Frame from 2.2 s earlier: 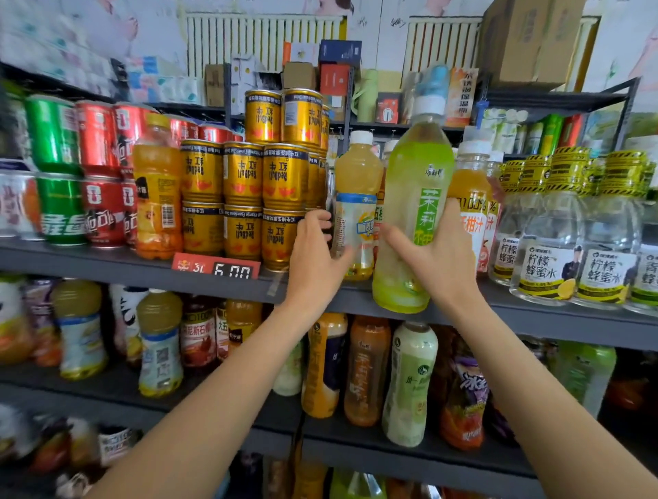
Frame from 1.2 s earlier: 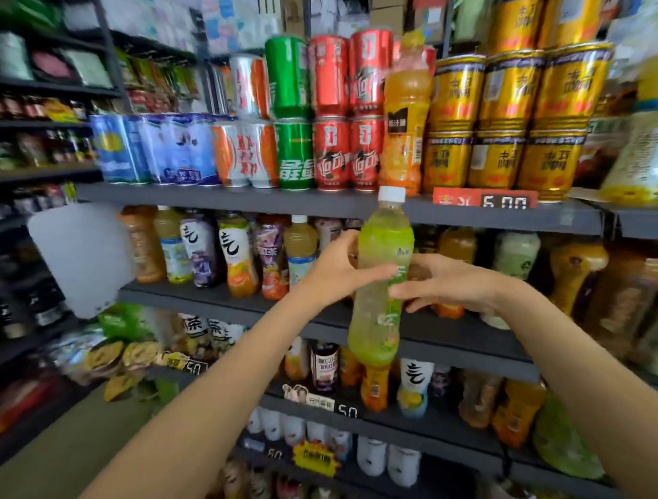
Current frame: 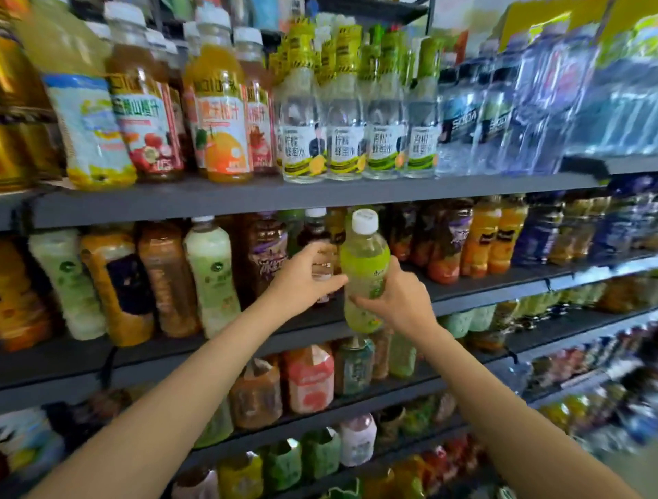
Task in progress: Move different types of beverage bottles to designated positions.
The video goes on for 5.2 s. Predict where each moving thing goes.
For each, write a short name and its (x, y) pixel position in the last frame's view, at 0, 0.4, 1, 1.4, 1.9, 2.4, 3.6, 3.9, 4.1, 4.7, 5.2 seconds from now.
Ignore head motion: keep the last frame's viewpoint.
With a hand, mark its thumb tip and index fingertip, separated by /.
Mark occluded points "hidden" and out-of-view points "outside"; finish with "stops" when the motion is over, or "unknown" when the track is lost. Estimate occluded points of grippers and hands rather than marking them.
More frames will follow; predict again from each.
green jasmine tea bottle: (364, 273) (369, 260) (361, 258) (343, 260) (306, 245) (306, 245) (306, 245) (306, 245) (306, 245) hidden hidden
dark grape juice bottle with white cap: (316, 254) (316, 254) (317, 257) (307, 280) (280, 299) outside (137, 98) (143, 96) (147, 99) (35, 75) hidden
yellow drink bottle with blue and white label: (77, 93) (77, 93) (77, 93) (77, 93) (77, 93) hidden (70, 100) (73, 99) (78, 100) outside outside
left hand: (349, 283)/(336, 256) (313, 282)/(304, 265) (335, 266)/(297, 257) (327, 295)/(295, 275) (295, 330)/(279, 281) (80, 108)/(34, 65) (101, 115)/(57, 96) (106, 116)/(59, 93) (109, 119)/(67, 95) outside outside
right hand: (349, 295)/(379, 269) (354, 272)/(383, 261) (346, 273)/(370, 263) (331, 275)/(352, 260) (317, 279)/(322, 281) (34, 180)/(77, 100) (118, 143)/(180, 107) (128, 137)/(188, 99) (130, 144)/(190, 104) outside unknown

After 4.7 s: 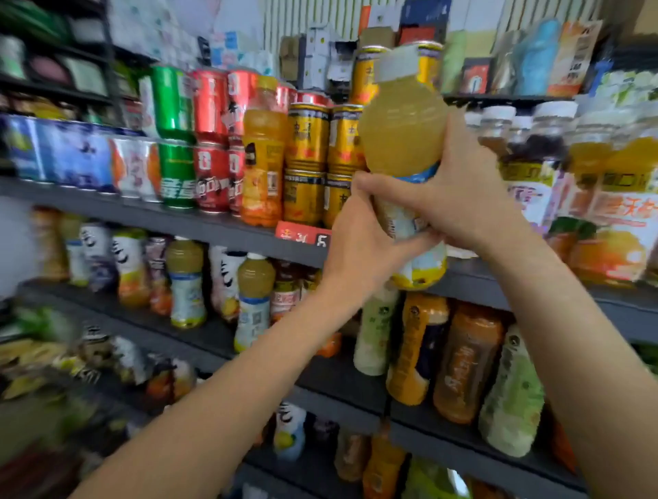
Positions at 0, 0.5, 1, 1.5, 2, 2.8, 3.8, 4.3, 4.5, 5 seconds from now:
yellow drink bottle with blue and white label: (406, 170) (28, 291) outside (44, 257) (103, 258) stops
purple and white sparkling water bottle with black cap: (99, 257) (99, 257) (99, 257) (93, 251) (57, 266) (99, 326) (291, 430) (268, 418) stops
left hand: (447, 229)/(391, 175) (41, 321)/(48, 282) outside (39, 274)/(39, 254) (94, 269)/(96, 259) (74, 335)/(93, 329) (205, 431)/(231, 407) (206, 410)/(227, 395) (185, 361)/(201, 352) (155, 334)/(169, 313)
right hand: (358, 174)/(408, 121) outside/(2, 248) outside/(8, 266) (77, 255)/(116, 249) (45, 280)/(93, 252) (97, 348)/(134, 318) (292, 432)/(327, 428) (251, 430)/(258, 440) (239, 402)/(235, 416) (232, 311)/(265, 308)

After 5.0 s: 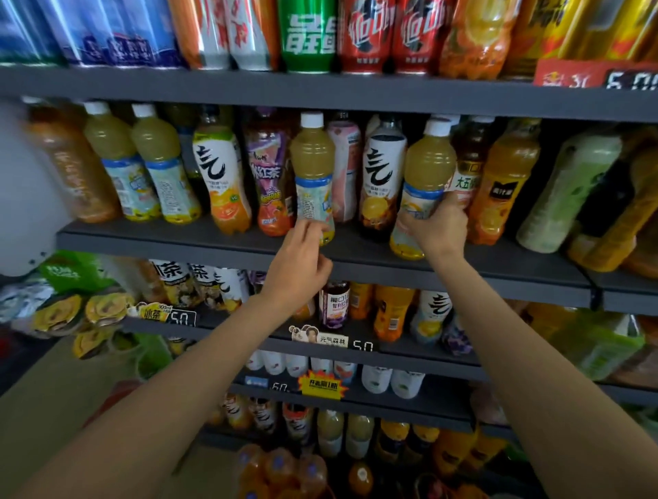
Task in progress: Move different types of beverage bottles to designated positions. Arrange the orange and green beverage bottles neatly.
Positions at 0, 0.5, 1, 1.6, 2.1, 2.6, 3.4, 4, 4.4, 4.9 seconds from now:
yellow drink bottle with blue and white label: (423, 189) (262, 158) (96, 175) (86, 175) (67, 169) (3, 158) hidden hidden hidden hidden
orange honey tea bottle with white cap: (72, 165) (72, 165) (75, 160) (48, 185) (43, 219) (107, 213) outside outside outside outside
left hand: (321, 253)/(326, 227) (252, 224)/(257, 205) (86, 184)/(52, 174) (60, 195)/(30, 190) (51, 223)/(29, 218) (110, 225)/(99, 208) outside outside outside outside
right hand: (399, 211)/(433, 202) (250, 198)/(277, 162) (90, 201)/(115, 178) (86, 197)/(117, 180) (65, 191)/(102, 189) (100, 147)/(101, 169) outside outside outside outside

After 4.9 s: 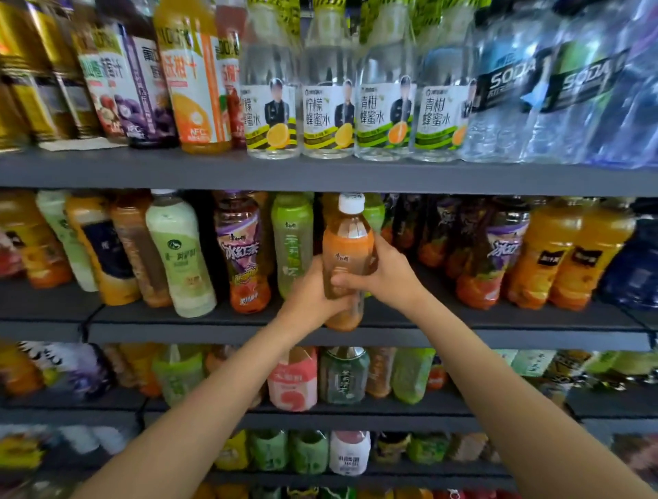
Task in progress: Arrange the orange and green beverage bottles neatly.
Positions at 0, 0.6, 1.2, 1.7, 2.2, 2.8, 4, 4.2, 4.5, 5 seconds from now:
green jasmine tea bottle: (293, 242) (293, 242) (293, 242) (293, 242) (293, 242) (293, 242) (293, 242) (293, 242) (295, 236) (307, 225)
orange honey tea bottle with white cap: (347, 262) (390, 264) (311, 264) (251, 250) (242, 241) stops
iced tea bottle with purple cap and label: (242, 252) (242, 252) (242, 251) (202, 267) (224, 273) (435, 266) (444, 246) stops
green jasmine tea bottle: (374, 216) (374, 216) (374, 216) (374, 216) (374, 216) (374, 216) (362, 242) (359, 248) (339, 253) (285, 247)
left hand: (360, 296)/(340, 259) (397, 301)/(369, 259) (259, 264)/(230, 254) (214, 292)/(206, 271) (234, 304)/(230, 273) (445, 288)/(424, 269) (276, 292)/(261, 267) (303, 264)/(274, 243) (299, 268)/(279, 258) (278, 305)/(267, 273)
right hand: (329, 278)/(349, 239) (369, 280)/(390, 248) (290, 280)/(316, 248) (232, 257)/(267, 246) (252, 231)/(250, 254) (427, 285)/(452, 267) (343, 253)/(376, 242) (340, 260)/(365, 250) (324, 278)/(329, 257) (272, 272)/(277, 260)

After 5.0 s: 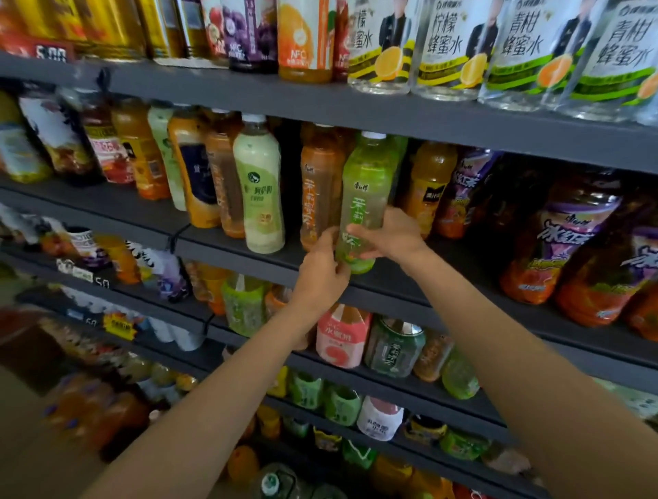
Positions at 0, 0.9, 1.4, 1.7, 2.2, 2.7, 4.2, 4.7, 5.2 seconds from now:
green jasmine tea bottle: (462, 374) (465, 365) (452, 389) (427, 275) (402, 230) (395, 228) (409, 212) (409, 212) hidden
pale green milk tea bottle: (259, 185) (259, 185) (259, 185) (259, 185) (259, 185) (259, 185) (259, 185) (224, 201) (109, 162)
left hand: (343, 262)/(338, 227) (421, 380)/(429, 351) (414, 370)/(425, 345) (348, 273)/(352, 255) (355, 241)/(342, 224) (352, 235)/(351, 222) (257, 235)/(249, 214) (199, 245)/(205, 193) (114, 198)/(109, 156)
right hand: (344, 227)/(352, 215) (460, 348)/(503, 340) (442, 410)/(469, 372) (409, 278)/(453, 247) (369, 232)/(420, 208) (364, 242)/(406, 230) (295, 213)/(319, 199) (205, 222)/(246, 201) (87, 187)/(128, 162)

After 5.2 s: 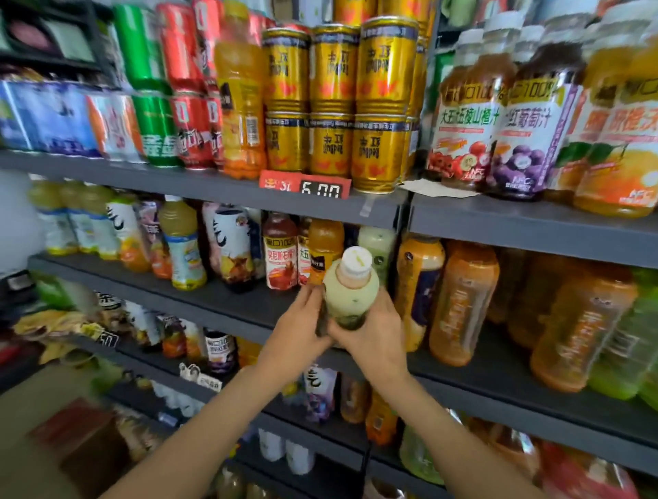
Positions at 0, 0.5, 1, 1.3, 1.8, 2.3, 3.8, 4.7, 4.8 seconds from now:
pale green milk tea bottle: (351, 290) (354, 287) (366, 284) (378, 290) stops
orange juice bottle with yellow cap and black label: (325, 247) (325, 247) (325, 247) (325, 247) (327, 261) (288, 261) (110, 263) (139, 244) (140, 244)
left hand: (339, 326)/(333, 279) (349, 306)/(353, 282) (349, 324)/(346, 284) (267, 301)/(272, 274) (229, 292)/(238, 265) (279, 278)/(284, 258) (91, 267)/(101, 259) (126, 246)/(130, 227) (122, 247)/(129, 226)
right hand: (323, 317)/(356, 285) (343, 285)/(375, 280) (336, 260)/(344, 278) (300, 276)/(305, 283) (302, 260)/(338, 266) (276, 286)/(303, 268) (77, 277)/(117, 241) (115, 254)/(138, 235) (116, 254)/(138, 234)

